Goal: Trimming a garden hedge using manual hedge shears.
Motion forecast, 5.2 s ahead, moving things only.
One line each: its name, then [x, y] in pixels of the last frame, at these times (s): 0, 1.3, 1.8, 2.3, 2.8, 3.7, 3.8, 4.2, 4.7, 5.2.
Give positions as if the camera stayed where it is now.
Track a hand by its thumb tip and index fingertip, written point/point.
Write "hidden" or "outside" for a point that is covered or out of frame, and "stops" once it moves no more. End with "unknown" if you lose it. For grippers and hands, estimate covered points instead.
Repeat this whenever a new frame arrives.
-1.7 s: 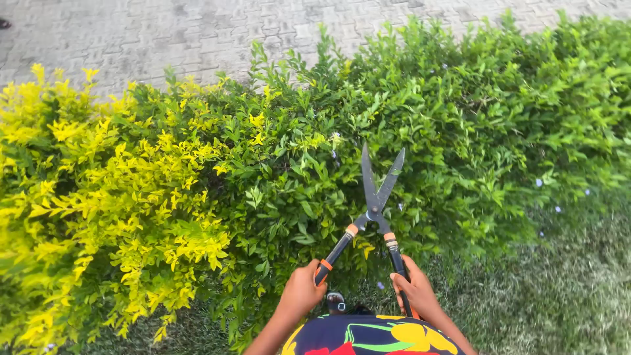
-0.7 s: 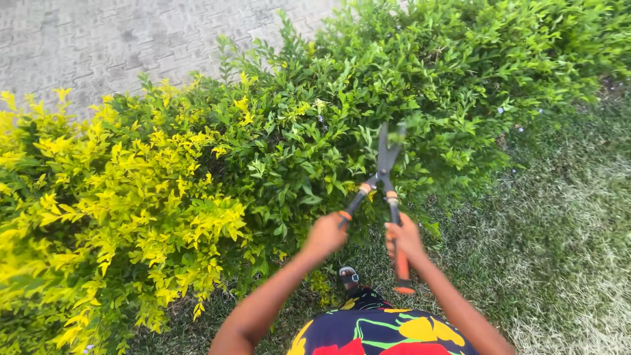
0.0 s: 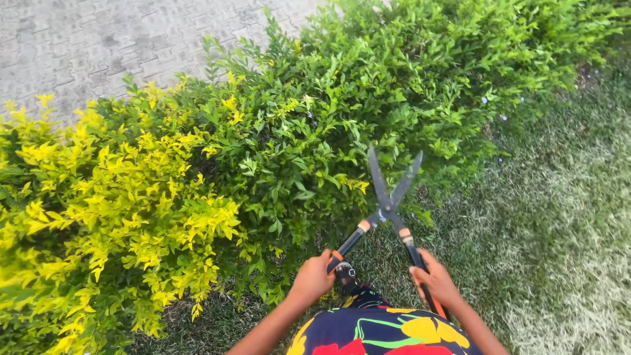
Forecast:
hedge shears with black and orange handles: [386, 210] [402, 229] [408, 235] [405, 247] [417, 210] [428, 190] [427, 184] [425, 201] [432, 176] [442, 164]
left hand: [331, 271]/[331, 261] [347, 257]/[347, 250] [362, 285]/[361, 275] [336, 278]/[340, 266] [356, 243]/[357, 234] [374, 229]/[374, 220] [390, 238]/[388, 225] [370, 238]/[372, 228] [378, 215]/[380, 205] [411, 224]/[408, 215]
right hand: [411, 269]/[410, 254] [395, 274]/[398, 266] [396, 277]/[400, 275] [411, 302]/[413, 286] [422, 257]/[422, 253] [431, 233]/[431, 225] [418, 224]/[419, 218] [434, 249]/[435, 239] [434, 221]/[432, 214] [433, 205]/[436, 204]

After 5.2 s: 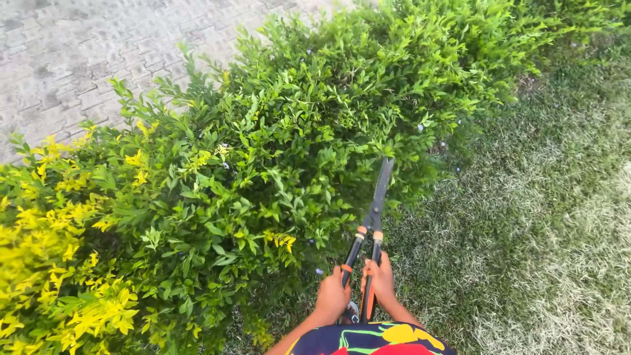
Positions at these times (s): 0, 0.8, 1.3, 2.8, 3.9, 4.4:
hedge shears with black and orange handles: [375, 213] [382, 207] [381, 205] [421, 231] [482, 171] [468, 142]
left hand: [345, 285]/[342, 274] [340, 276]/[341, 264] [341, 277]/[333, 264] [368, 305]/[364, 285] [453, 237]/[441, 225] [441, 204]/[434, 192]
right hand: [367, 260]/[371, 258] [406, 262]/[405, 247] [404, 264]/[399, 245] [436, 303]/[437, 282] [508, 226]/[502, 208] [495, 191]/[488, 175]

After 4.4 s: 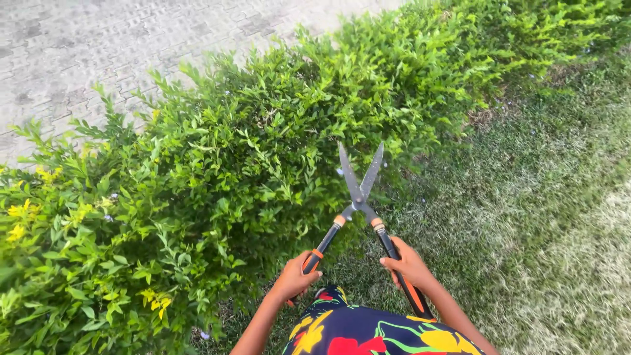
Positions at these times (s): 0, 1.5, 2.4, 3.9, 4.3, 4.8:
hedge shears with black and orange handles: [358, 202] [346, 159] [355, 126] [361, 123] [378, 137] [376, 115]
left hand: [321, 273]/[320, 257] [317, 223]/[312, 212] [333, 189]/[329, 179] [355, 190]/[350, 179] [343, 194]/[340, 184] [360, 176]/[349, 167]
right hand: [380, 261]/[382, 239] [370, 210]/[371, 191] [361, 176]/[364, 166] [374, 174]/[377, 163] [419, 179]/[410, 165] [415, 153]/[405, 141]

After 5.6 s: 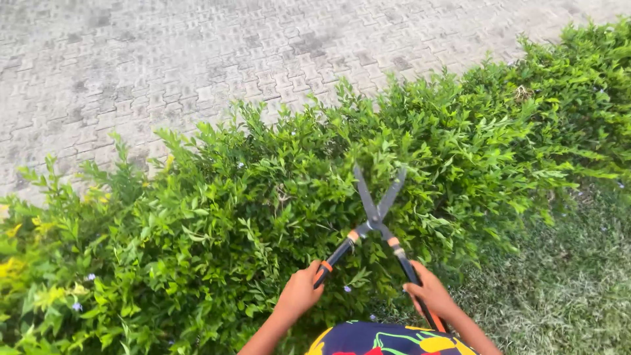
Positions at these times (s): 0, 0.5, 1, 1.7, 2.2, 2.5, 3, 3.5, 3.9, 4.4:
hedge shears with black and orange handles: [375, 222] [365, 206] [361, 183] [363, 178] [377, 187] [388, 223] [360, 211] [359, 205] [371, 196] [386, 177]
left hand: [319, 284]/[320, 268] [331, 278]/[324, 260] [344, 257]/[339, 245] [350, 250]/[346, 237] [346, 263]/[341, 253] [331, 295]/[330, 276] [318, 287]/[312, 267] [322, 284]/[319, 267] [339, 275]/[330, 260] [343, 237]/[338, 225]
right hand: [406, 288]/[404, 263] [390, 271]/[391, 248] [387, 240]/[386, 221] [374, 234]/[374, 219] [413, 249]/[408, 230] [439, 290]/[431, 266] [396, 272]/[392, 253] [397, 267]/[391, 244] [397, 263]/[395, 239] [411, 236]/[408, 218]

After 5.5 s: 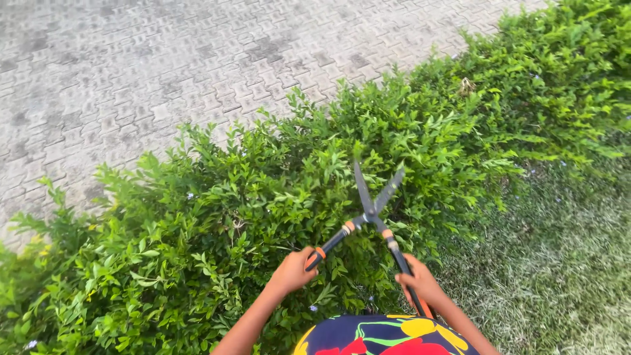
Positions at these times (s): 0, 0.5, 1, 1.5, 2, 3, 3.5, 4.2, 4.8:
hedge shears with black and orange handles: [371, 216] [359, 204] [373, 233] [396, 248] [422, 238] [467, 203] [458, 171] [468, 161] [489, 147]
left hand: [314, 272]/[313, 258] [335, 279]/[334, 265] [310, 293]/[311, 276] [328, 306]/[328, 289] [363, 300]/[360, 280] [428, 269]/[419, 250] [431, 230]/[421, 219] [440, 224]/[435, 211] [461, 200]/[455, 185]
right hand: [396, 278]/[395, 256] [361, 267]/[366, 252] [392, 309]/[394, 283] [400, 330]/[409, 304] [436, 318]/[440, 291] [490, 270]/[485, 247] [483, 223]/[476, 207] [498, 216]/[492, 199] [515, 198]/[506, 183]

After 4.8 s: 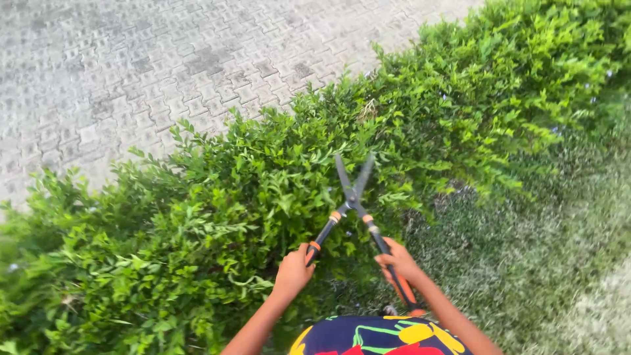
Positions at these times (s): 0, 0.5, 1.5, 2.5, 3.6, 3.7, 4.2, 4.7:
hedge shears with black and orange handles: [351, 200] [356, 196] [354, 229] [338, 253] [295, 229] [286, 230] [282, 234] [313, 235]
left hand: [313, 267]/[309, 248] [361, 272]/[354, 266] [351, 320]/[336, 306] outside/[311, 333] [315, 316]/[306, 298] [319, 307]/[305, 299] [329, 305]/[312, 300] [317, 328]/[304, 313]
right hand: [377, 259]/[375, 239] [378, 255]/[377, 233] [413, 267]/[395, 246] [403, 294]/[386, 271] [343, 280]/[335, 261] [337, 273]/[328, 257] [332, 276]/[323, 258] [372, 275]/[357, 253]

